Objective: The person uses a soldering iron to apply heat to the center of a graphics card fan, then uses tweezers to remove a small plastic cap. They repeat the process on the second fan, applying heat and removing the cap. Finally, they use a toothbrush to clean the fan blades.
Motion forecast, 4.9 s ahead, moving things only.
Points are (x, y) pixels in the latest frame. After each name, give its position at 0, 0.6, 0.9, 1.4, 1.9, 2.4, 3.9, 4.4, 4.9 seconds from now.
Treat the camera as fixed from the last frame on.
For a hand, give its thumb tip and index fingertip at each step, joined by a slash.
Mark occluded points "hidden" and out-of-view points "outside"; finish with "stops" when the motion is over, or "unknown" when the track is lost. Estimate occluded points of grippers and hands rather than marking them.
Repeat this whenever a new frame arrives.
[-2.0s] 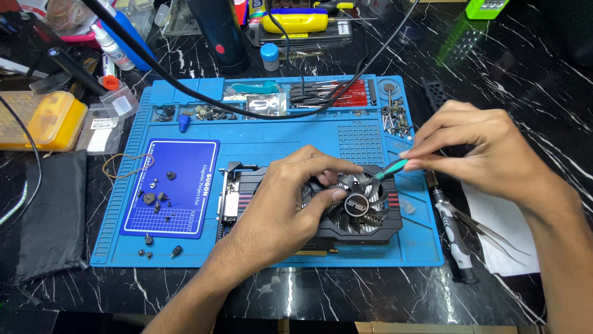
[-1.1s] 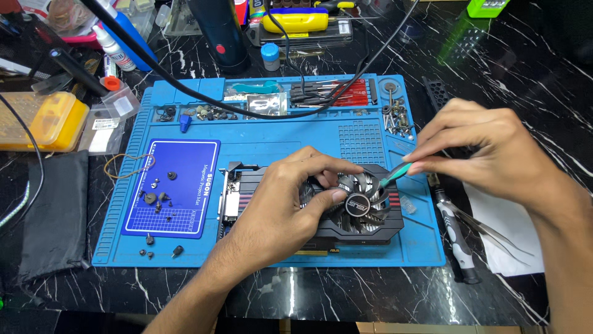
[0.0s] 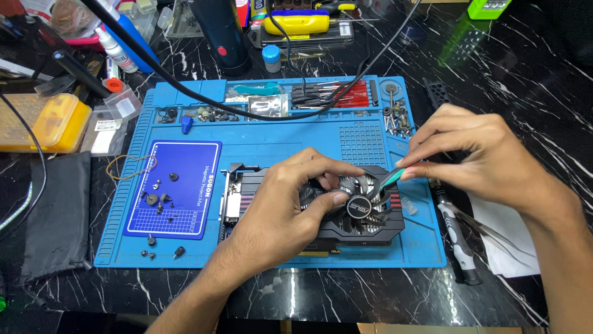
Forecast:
green and black toothbrush: (401, 173) (395, 159) (392, 157) (393, 171) (392, 170) (396, 156) (393, 175) (398, 173) (395, 169)
right hand: (406, 179)/(398, 164) (399, 163)/(394, 151) (394, 162)/(392, 149) (395, 179)/(394, 168) (395, 179)/(393, 165) (400, 161)/(400, 149) (397, 182)/(392, 168) (403, 181)/(397, 165) (396, 176)/(396, 162)

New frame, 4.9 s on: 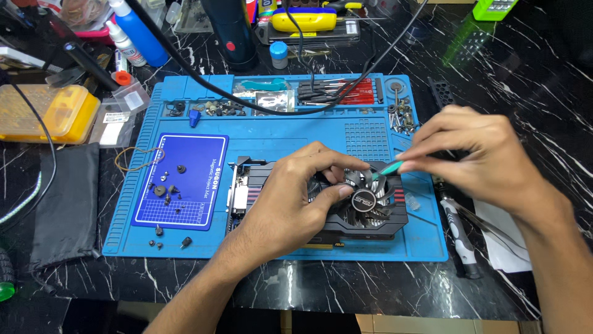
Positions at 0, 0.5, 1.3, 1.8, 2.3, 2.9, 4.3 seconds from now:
green and black toothbrush: (399, 165) (400, 169) (399, 166) (410, 163) (414, 160) (416, 158) (404, 156)
right hand: (401, 172)/(401, 158) (403, 174)/(400, 163) (404, 176)/(395, 160) (415, 170)/(407, 153) (419, 168)/(412, 150) (420, 163)/(417, 150) (409, 161)/(407, 151)

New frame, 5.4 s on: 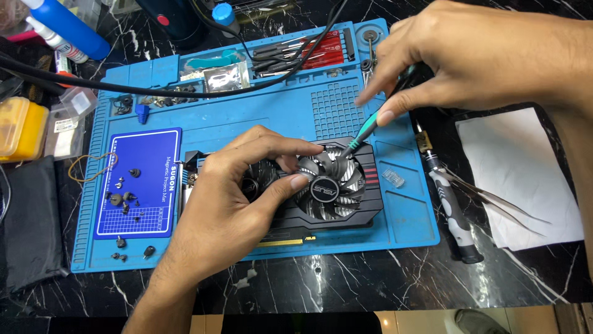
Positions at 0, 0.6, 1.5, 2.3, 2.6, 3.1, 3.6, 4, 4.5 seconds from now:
green and black toothbrush: (374, 120) (395, 137) (389, 120) (384, 124) (382, 123) (389, 126) (396, 124) (394, 127) (372, 114)
right hand: (383, 127)/(361, 108) (402, 140)/(394, 135) (402, 123)/(384, 113) (393, 130)/(374, 122) (391, 127)/(374, 121) (399, 131)/(383, 122) (405, 130)/(392, 120) (403, 132)/(387, 124) (380, 118)/(368, 109)

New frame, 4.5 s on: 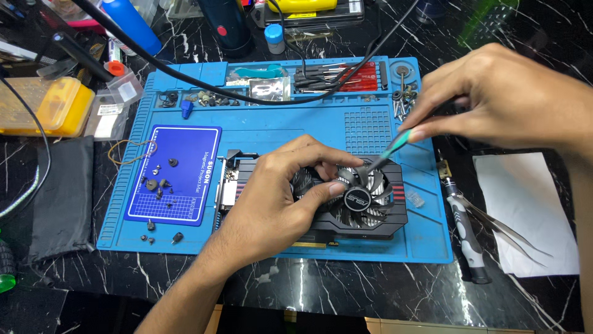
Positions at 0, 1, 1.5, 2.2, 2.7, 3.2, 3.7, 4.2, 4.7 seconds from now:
green and black toothbrush: (404, 138) (401, 148) (403, 145) (408, 144) (397, 140) (392, 137) (381, 134) (386, 134) (390, 134)
right hand: (412, 143)/(400, 134) (409, 154)/(408, 147) (414, 153)/(408, 142) (420, 151)/(416, 142) (407, 148)/(402, 138) (402, 145)/(392, 134) (390, 142)/(376, 138) (394, 141)/(378, 133) (398, 140)/(383, 131)

